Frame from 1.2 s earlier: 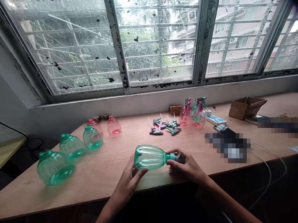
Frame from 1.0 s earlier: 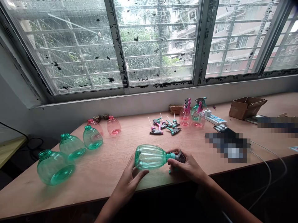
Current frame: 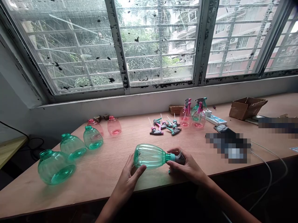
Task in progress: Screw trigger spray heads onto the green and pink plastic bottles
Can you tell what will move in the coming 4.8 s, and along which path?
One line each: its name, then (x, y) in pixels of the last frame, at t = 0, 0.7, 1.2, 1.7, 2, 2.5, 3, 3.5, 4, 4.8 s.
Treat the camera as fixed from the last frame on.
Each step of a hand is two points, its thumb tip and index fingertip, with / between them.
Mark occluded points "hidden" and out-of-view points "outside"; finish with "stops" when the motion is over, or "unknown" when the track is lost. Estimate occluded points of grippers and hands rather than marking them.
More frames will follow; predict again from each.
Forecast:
left hand: (145, 164)/(144, 149) (147, 166)/(142, 148) (148, 169)/(141, 147) (147, 168)/(140, 147) (148, 168)/(138, 146) (148, 168)/(139, 147) (148, 168)/(140, 147) (149, 169)/(138, 146) (148, 168)/(141, 148) (148, 168)/(141, 148)

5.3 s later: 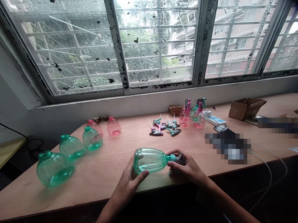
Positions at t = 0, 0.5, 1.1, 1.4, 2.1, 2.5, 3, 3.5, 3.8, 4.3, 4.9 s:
left hand: (147, 169)/(141, 149) (148, 170)/(139, 148) (147, 169)/(139, 148) (149, 171)/(136, 147) (148, 169)/(139, 148) (146, 167)/(139, 149) (146, 168)/(141, 150) (147, 169)/(139, 149) (146, 168)/(140, 148) (148, 169)/(139, 148) (148, 170)/(135, 146)

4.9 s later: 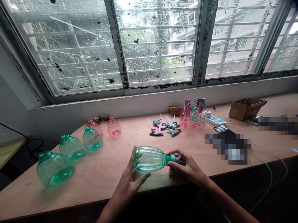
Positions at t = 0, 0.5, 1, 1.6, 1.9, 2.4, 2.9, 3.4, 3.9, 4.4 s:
left hand: (148, 171)/(135, 147) (148, 172)/(137, 147) (148, 171)/(137, 147) (148, 171)/(136, 147) (146, 169)/(139, 148) (147, 170)/(137, 149) (147, 170)/(138, 149) stops

